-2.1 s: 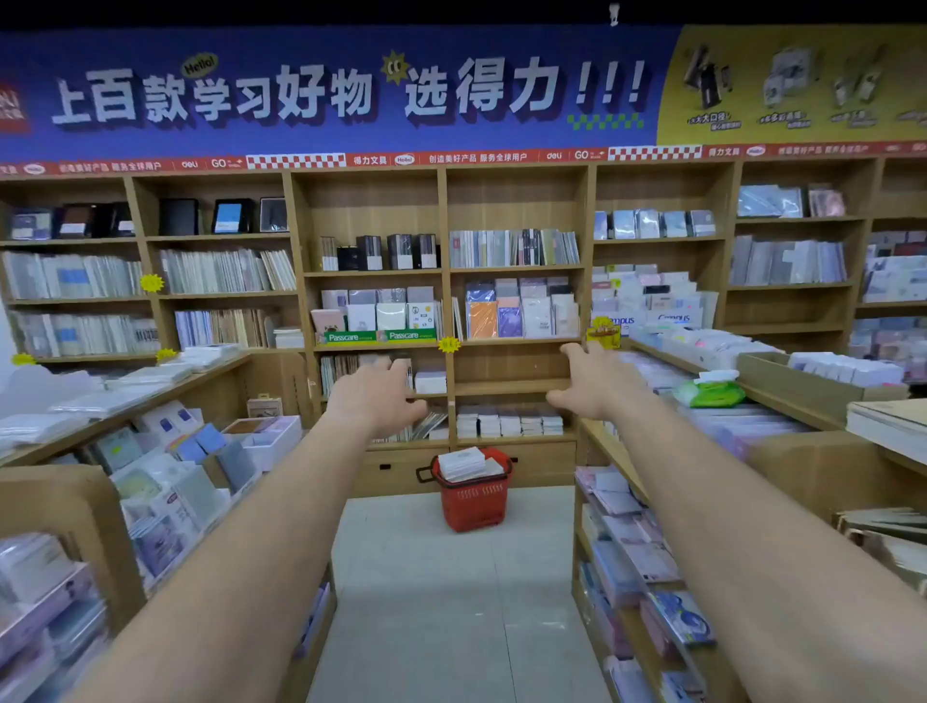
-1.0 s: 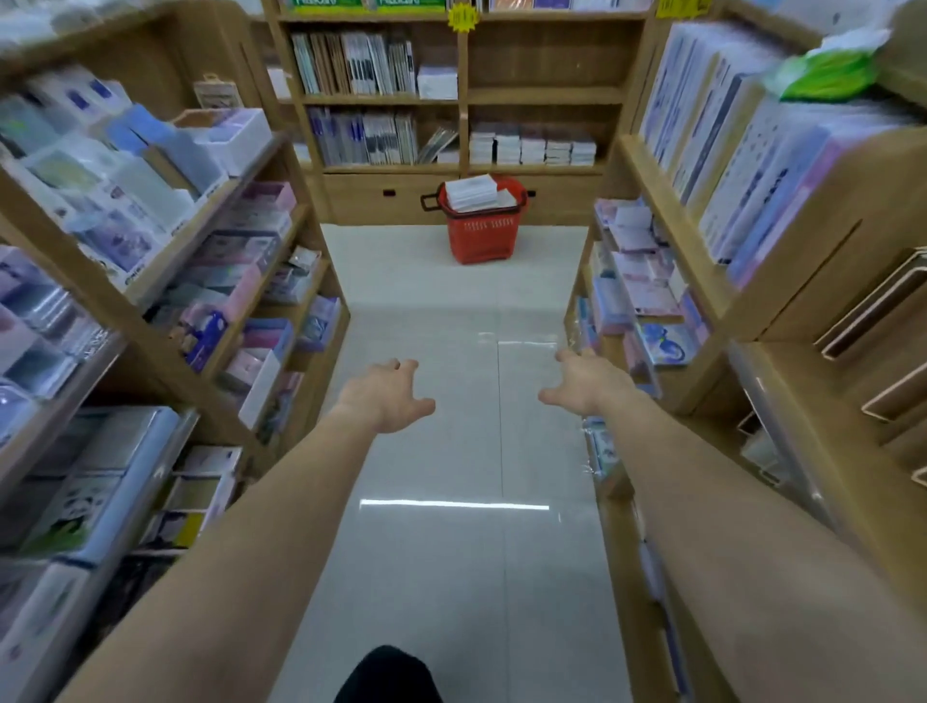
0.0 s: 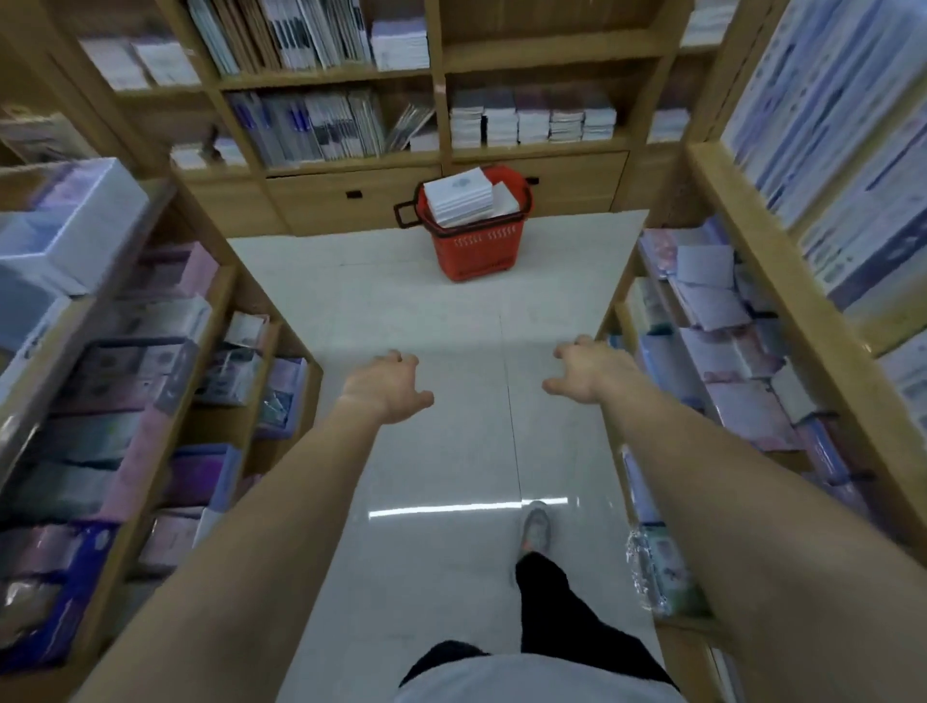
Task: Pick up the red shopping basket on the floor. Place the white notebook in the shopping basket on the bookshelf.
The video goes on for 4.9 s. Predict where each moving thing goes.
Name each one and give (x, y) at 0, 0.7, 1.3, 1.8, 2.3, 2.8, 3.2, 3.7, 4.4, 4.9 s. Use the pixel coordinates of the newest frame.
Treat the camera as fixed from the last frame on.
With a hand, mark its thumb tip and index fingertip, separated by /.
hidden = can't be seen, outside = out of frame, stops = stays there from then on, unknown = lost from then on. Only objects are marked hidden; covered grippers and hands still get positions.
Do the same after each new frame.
left hand: (431, 392)/(409, 364) (454, 195)/(437, 190) (445, 114)/(432, 116) (437, 108)/(420, 120) (454, 121)/(441, 137) (500, 144)/(492, 165) (481, 179)/(476, 198) (479, 184)/(473, 199) (486, 178)/(482, 193) (478, 178)/(483, 188)
right hand: (544, 383)/(561, 355) (531, 188)/(541, 182) (497, 104)/(504, 105) (468, 77)/(470, 79) (456, 92)/(454, 97) (491, 118)/(485, 125) (475, 167)/(462, 168) (473, 181)/(456, 173) (479, 173)/(475, 179) (478, 172)/(476, 175)

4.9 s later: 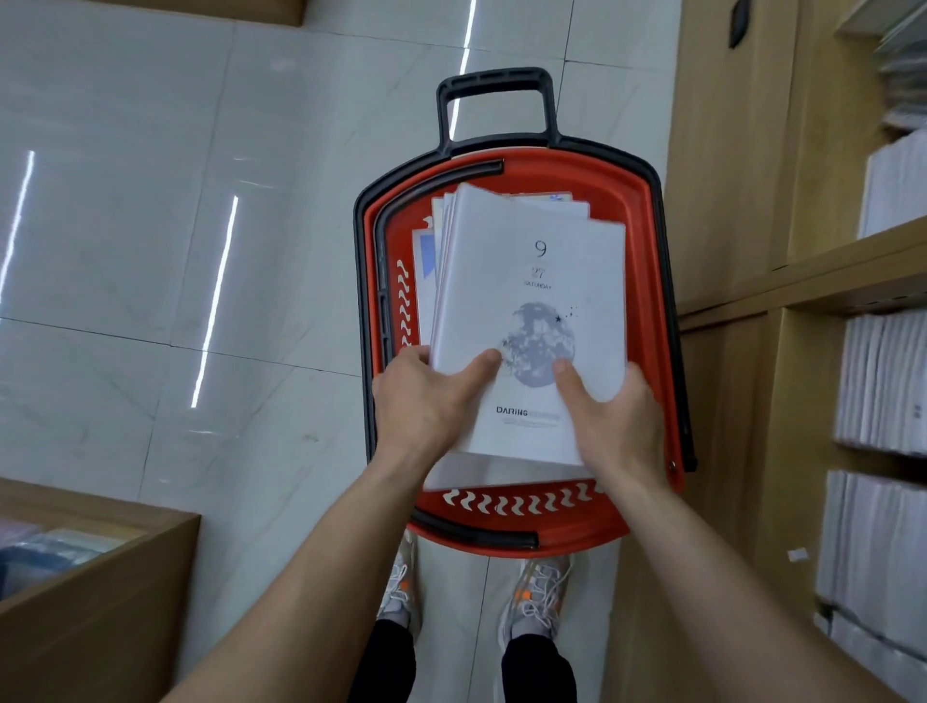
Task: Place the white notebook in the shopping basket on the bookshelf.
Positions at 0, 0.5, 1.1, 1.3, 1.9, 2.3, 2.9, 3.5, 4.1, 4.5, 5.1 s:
stack of white notebooks with moon cover: (530, 328) (524, 319) (485, 381) (473, 403) (479, 414) (516, 448) outside outside outside outside outside
left hand: (497, 350)/(461, 365) (498, 351)/(451, 354) (445, 397)/(420, 390) (428, 421)/(411, 408) (428, 441)/(399, 408) unknown
right hand: (559, 362)/(586, 362) (553, 349)/(580, 345) (512, 403)/(552, 385) (508, 409)/(538, 398) (497, 439)/(523, 435) outside/(733, 657) unknown

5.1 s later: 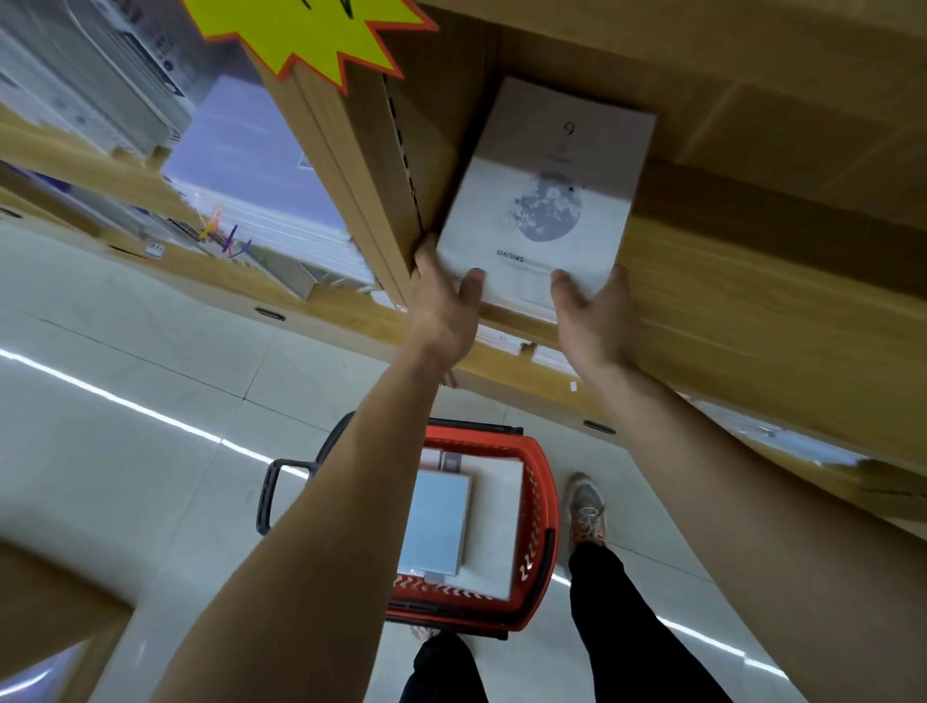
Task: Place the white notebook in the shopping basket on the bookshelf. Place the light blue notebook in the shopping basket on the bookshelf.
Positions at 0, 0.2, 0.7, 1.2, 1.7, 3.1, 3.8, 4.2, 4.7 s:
stack of light blue notebooks: (433, 522) (433, 522) (433, 522) (433, 522) (433, 522) (401, 529) (371, 514) (480, 485) (556, 279)
left hand: (483, 268)/(439, 243) (489, 329)/(450, 285) (500, 325)/(474, 283) (455, 366)/(435, 340) (355, 570)/(333, 561) (393, 555)/(367, 555) (338, 557)/(285, 516) (434, 544)/(386, 459) (527, 292)/(475, 223)
right hand: (560, 275)/(589, 263) (562, 277)/(619, 232) (548, 253)/(603, 203) (541, 329)/(593, 270) (424, 517)/(445, 470) (404, 518)/(411, 499) (391, 504)/(417, 476) (523, 482)/(560, 439) (603, 292)/(638, 282)

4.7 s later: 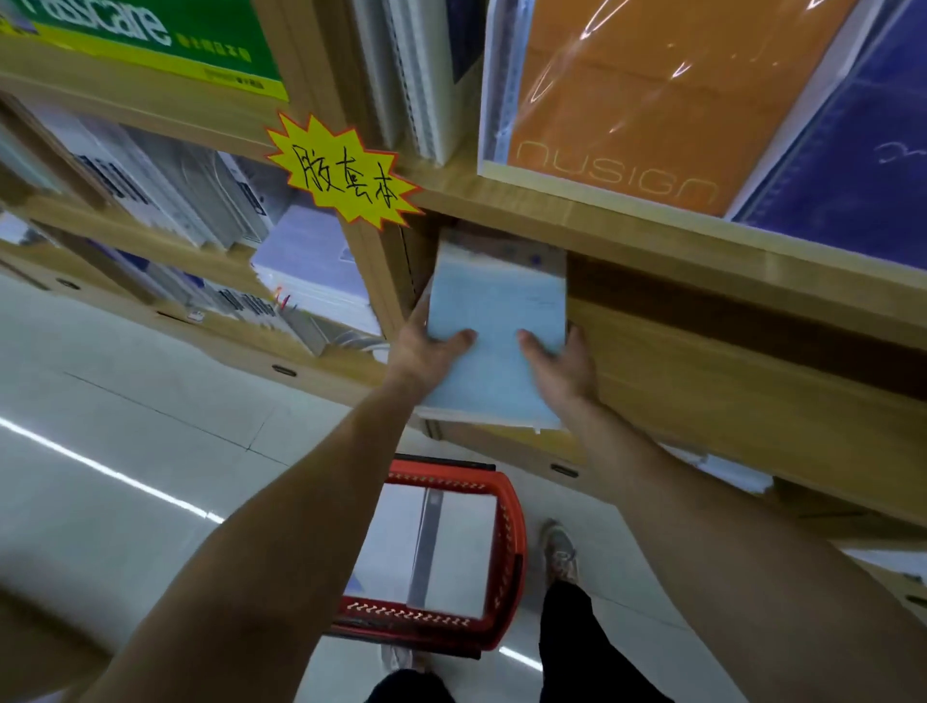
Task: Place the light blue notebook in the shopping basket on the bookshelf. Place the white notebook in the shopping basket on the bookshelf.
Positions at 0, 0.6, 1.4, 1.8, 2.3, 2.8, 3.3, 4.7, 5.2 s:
stack of light blue notebooks: (495, 328) (491, 320) (499, 290) (479, 283) (480, 279) (488, 268) stops
left hand: (475, 333)/(447, 295) (464, 340)/(445, 332) (461, 301)/(435, 292) (473, 343)/(444, 317) (459, 351)/(439, 315) (375, 466)/(362, 450) (327, 568)/(312, 560) (369, 539)/(353, 522) (367, 536)/(354, 514)
right hand: (521, 334)/(545, 330) (516, 341)/(538, 319) (523, 295)/(554, 293) (494, 299)/(524, 285) (486, 314)/(517, 275) (436, 470)/(460, 424) (395, 530)/(409, 499) (415, 538)/(425, 504) (409, 546)/(419, 510)

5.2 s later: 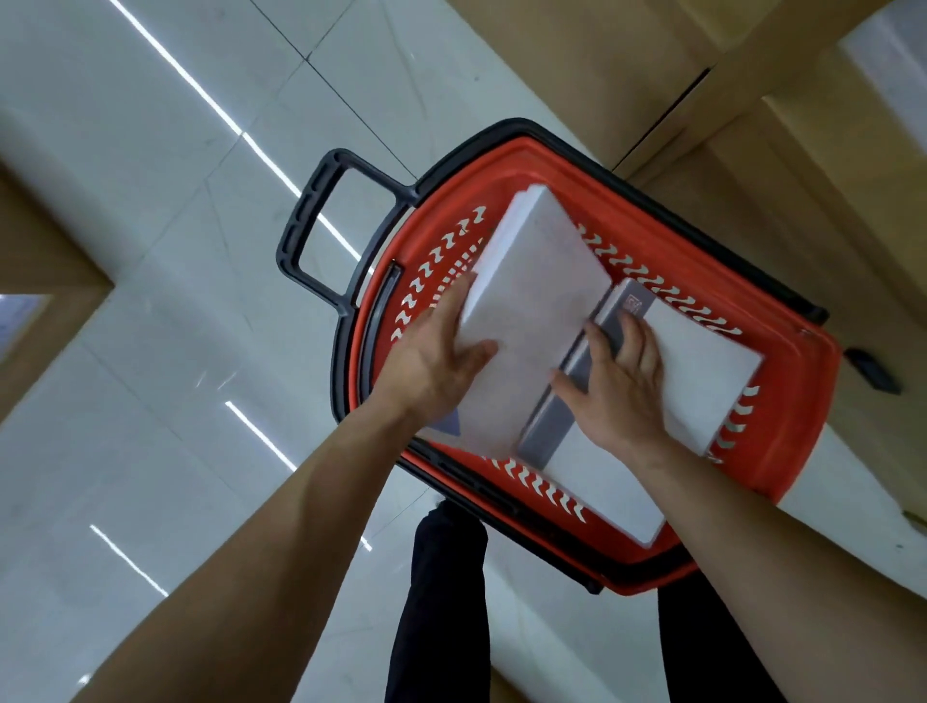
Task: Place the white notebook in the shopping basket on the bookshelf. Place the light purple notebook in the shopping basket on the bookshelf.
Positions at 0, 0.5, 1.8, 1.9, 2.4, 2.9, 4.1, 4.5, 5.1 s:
stack of white notebooks with blue triangle: (519, 319) (343, 349) (593, 354) (871, 458) hidden hidden hidden hidden hidden
left hand: (500, 337)/(484, 275) (258, 382)/(231, 334) (473, 430)/(308, 88) unknown
right hand: (550, 374)/(591, 318) (355, 379)/(413, 339) (857, 429)/(884, 340) unknown

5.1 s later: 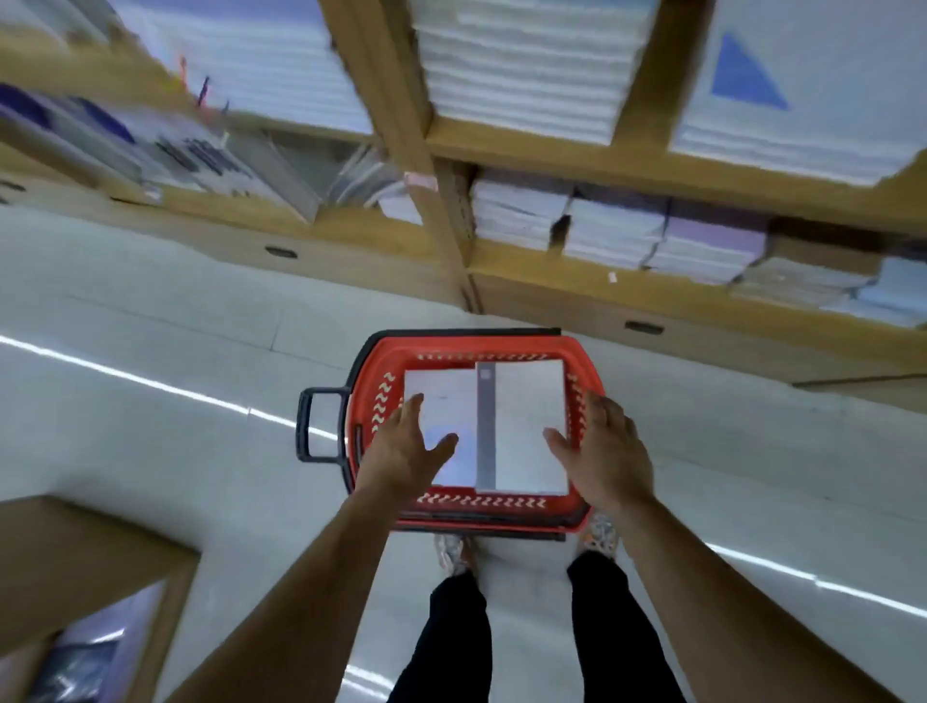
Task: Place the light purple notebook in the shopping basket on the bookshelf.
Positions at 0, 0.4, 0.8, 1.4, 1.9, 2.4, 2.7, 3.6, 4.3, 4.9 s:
stack of light purple and white notebooks: (440, 426) (440, 426) (440, 426) (437, 422) (439, 418) (440, 417) (404, 429) (339, 468) (468, 402) outside
left hand: (459, 431)/(420, 390) (417, 455)/(390, 431) (437, 429)/(409, 414) (440, 425)/(404, 407) (436, 429)/(409, 417) (441, 426)/(422, 415) (406, 441)/(387, 423) (332, 475)/(315, 465) (446, 387)/(413, 349) (819, 109)/(774, 59)
right hand: (547, 424)/(592, 380) (475, 424)/(501, 390) (478, 421)/(500, 387) (469, 421)/(494, 381) (472, 425)/(498, 381) (477, 424)/(499, 379) (458, 417)/(489, 387) (372, 450)/(383, 443) (527, 368)/(531, 358) outside

